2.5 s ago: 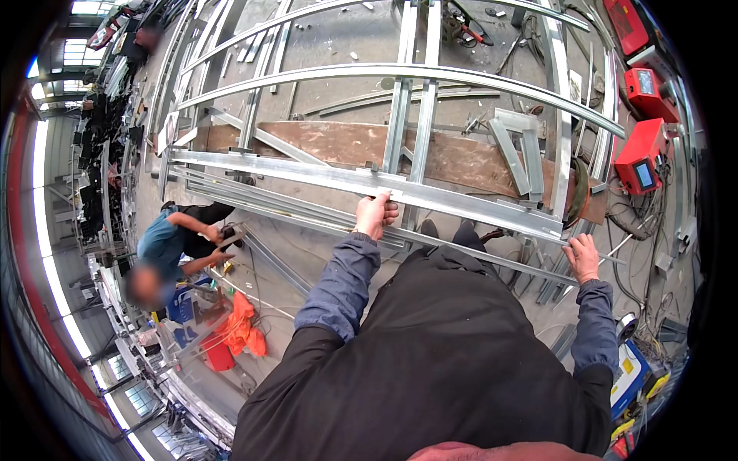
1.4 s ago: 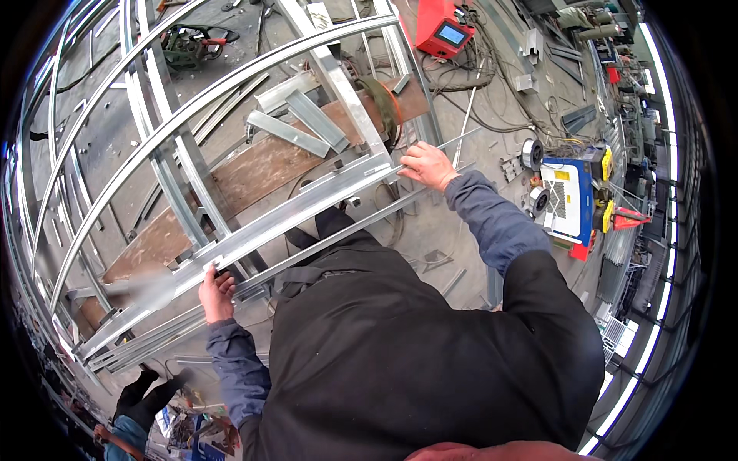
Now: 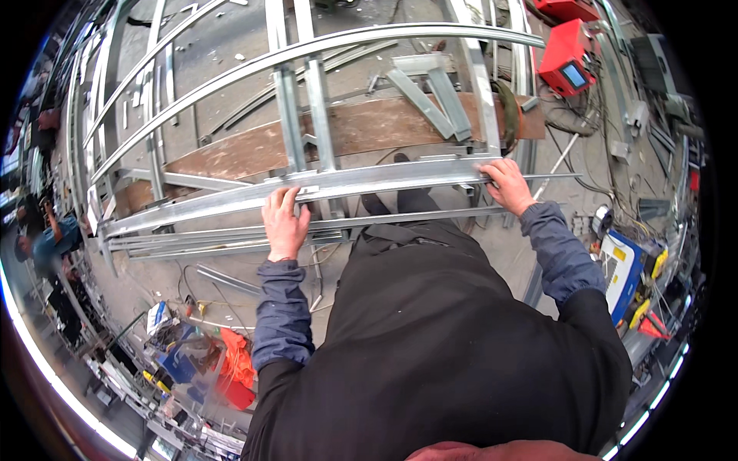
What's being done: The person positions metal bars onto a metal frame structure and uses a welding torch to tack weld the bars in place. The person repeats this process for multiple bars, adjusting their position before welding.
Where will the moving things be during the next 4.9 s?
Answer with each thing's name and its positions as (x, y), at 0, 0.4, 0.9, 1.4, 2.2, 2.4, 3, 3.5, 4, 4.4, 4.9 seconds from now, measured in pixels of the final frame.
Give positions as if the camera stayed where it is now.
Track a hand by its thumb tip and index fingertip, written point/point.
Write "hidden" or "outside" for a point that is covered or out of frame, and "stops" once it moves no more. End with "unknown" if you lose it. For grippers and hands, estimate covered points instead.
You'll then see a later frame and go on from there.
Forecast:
wide flat steel bar: (329, 184) (328, 182) (286, 173) stops
long curved steel bar: (369, 220) (369, 220) (369, 220) (303, 225) (292, 197) (292, 191) (295, 190) (297, 191) (361, 182) (368, 182) (351, 188)
left hand: (303, 207)/(296, 192) (299, 207)/(300, 189) (270, 238)/(258, 227) (249, 229)/(251, 230) (237, 200)/(245, 196) (234, 196)/(242, 192) (237, 194)/(243, 190) (237, 195)/(236, 193) (265, 207)/(255, 189) (267, 212)/(260, 191) (268, 210)/(263, 193)
right hand: (493, 184)/(481, 167) (500, 188)/(491, 168) (419, 227)/(411, 209) (423, 225)/(416, 212) (460, 200)/(457, 183) (456, 191)/(453, 174) (446, 181)/(443, 163) (436, 180)/(433, 164) (421, 181)/(424, 169) (418, 184)/(423, 175) (419, 194)/(421, 178)

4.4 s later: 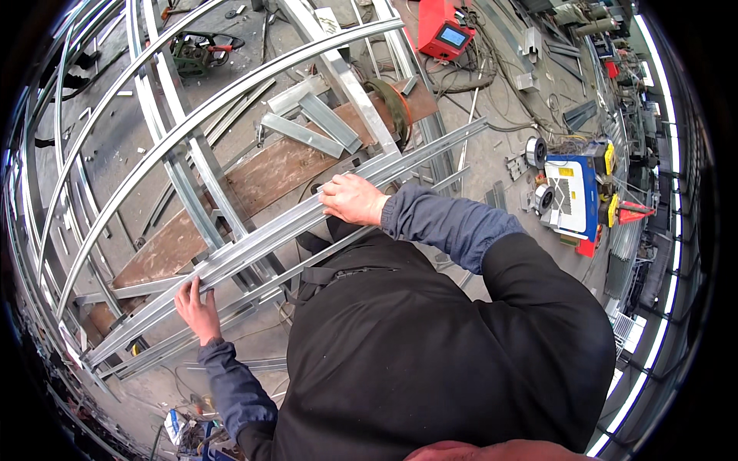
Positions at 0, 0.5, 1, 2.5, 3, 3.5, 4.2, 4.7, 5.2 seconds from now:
long curved steel bar: (283, 232) (270, 244) (233, 265) (245, 250) (250, 243) (251, 238) (246, 247) (265, 236) (264, 236)
long curved steel bar: (294, 271) (294, 271) (294, 271) (271, 264) (265, 236) (265, 233) (265, 237) (274, 240) (275, 239)
left hand: (211, 294)/(197, 278) (212, 292)/(200, 279) (216, 285)/(205, 276) (218, 267)/(206, 273) (212, 257)/(201, 265) (207, 258)/(201, 264) (201, 265)/(200, 268) (198, 267)/(198, 277) (206, 276)/(196, 273)
right hand: (328, 213)/(329, 203) (333, 222)/(328, 206) (333, 256)/(320, 244) (357, 247)/(360, 233) (360, 217)/(374, 200) (348, 208)/(360, 192) (340, 196)/(330, 188) (336, 197)/(330, 192) (336, 202)/(332, 194)

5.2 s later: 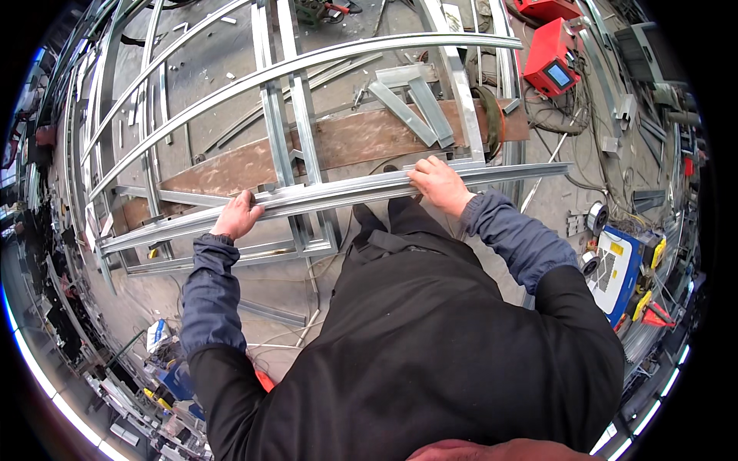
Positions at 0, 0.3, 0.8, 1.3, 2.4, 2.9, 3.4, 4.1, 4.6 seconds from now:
long curved steel bar: (334, 191) (331, 192) (330, 191) (328, 193) (323, 196) (327, 194) (352, 191) (341, 189) (348, 182)
long curved steel bar: (336, 201) (332, 201) (331, 200) (330, 202) (324, 205) (329, 203) (354, 200) (343, 199) (350, 192)
left hand: (261, 209)/(252, 203) (272, 223)/(252, 205) (267, 223)/(254, 206) (265, 222)/(255, 203) (272, 223)/(272, 214) (269, 222)/(270, 216) (268, 221)/(267, 217) (283, 218)/(275, 199) (280, 215)/(273, 195)

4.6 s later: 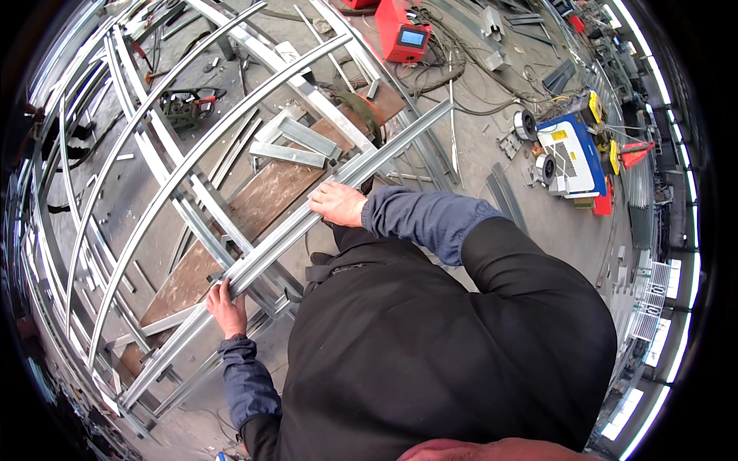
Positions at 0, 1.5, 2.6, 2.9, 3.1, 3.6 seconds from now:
long curved steel bar: (277, 236) (311, 213) (301, 227) (296, 229) (304, 234) (301, 244)
long curved steel bar: (283, 243) (315, 219) (306, 233) (302, 235) (310, 241) (306, 251)
left hand: (242, 295)/(227, 281) (238, 304)/(225, 288) (239, 305)/(225, 289) (240, 306)/(225, 288) (239, 305)/(226, 289) (240, 313)/(226, 295)
right hand: (326, 216)/(314, 206) (447, 125)/(456, 114) (448, 113)/(450, 106) (448, 107)/(451, 98) (420, 108)/(418, 92) (342, 95)/(347, 94)

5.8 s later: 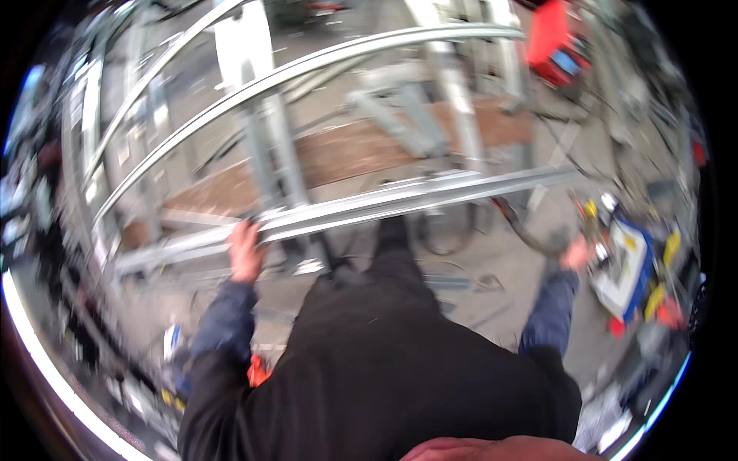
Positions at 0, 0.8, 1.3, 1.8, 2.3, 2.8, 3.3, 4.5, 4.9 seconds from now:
long curved steel bar: (346, 210) (285, 210) (287, 208) (283, 210) (220, 232) (202, 235) (186, 237) (165, 245) (163, 245)
long curved steel bar: (347, 218) (287, 218) (289, 216) (285, 218) (223, 238) (205, 242) (188, 244) (167, 252) (166, 251)
welding torch with yellow grip: (593, 221) (557, 347) (411, 420) (241, 297) (183, 214) (195, 211) (197, 207) (83, 296) (88, 278)
left hand: (263, 243)/(258, 222) (278, 226)/(272, 206) (267, 222)/(272, 204) (257, 228)/(254, 212) (206, 251)/(200, 230) (167, 268)/(167, 254) (141, 262)/(131, 252) stops
right hand: (580, 229)/(589, 227) (502, 412)/(527, 405) (380, 415)/(399, 371) (247, 337)/(253, 268) (195, 250)/(200, 209) (204, 243)/(209, 208) (208, 239)/(209, 206) (90, 315)/(96, 282) (89, 287)/(97, 270)

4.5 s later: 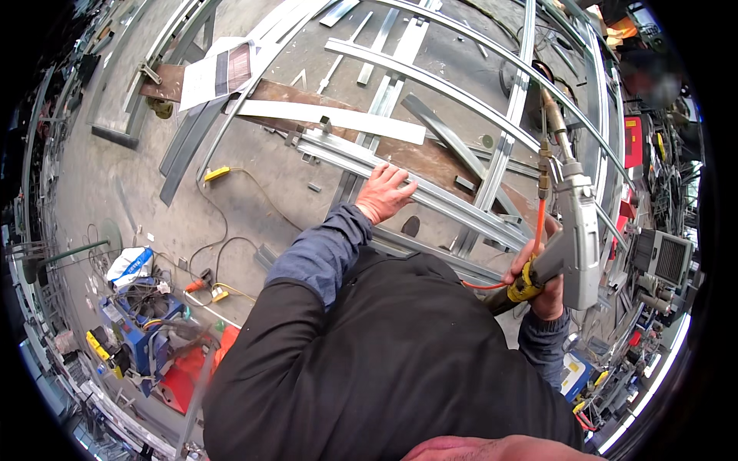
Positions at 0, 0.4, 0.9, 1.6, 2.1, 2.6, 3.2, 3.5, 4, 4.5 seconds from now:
long curved steel bar: (490, 226) (471, 218) (499, 232) (509, 238) (503, 237) (499, 236) (505, 239) (500, 235) (500, 234) (506, 235)
long curved steel bar: (487, 234) (468, 226) (496, 239) (506, 246) (499, 244) (496, 243) (501, 245) (497, 243) (497, 242) (503, 243)
welding torch with yellow grip: (571, 236) (517, 185) (441, 184) (543, 206) (529, 194) stops
left hand: (408, 203)/(416, 184) (407, 202)/(415, 188) (398, 198)/(407, 190) (390, 201)/(400, 186) (394, 189)/(395, 178) (396, 186)/(398, 180) (401, 187)/(403, 182) (402, 202)/(406, 182) stops
right hand: (554, 283)/(537, 220) (519, 206)/(492, 181) (454, 218)/(450, 184) (541, 205)/(532, 211) (525, 192)/(519, 197) (523, 198)/(524, 201) stops

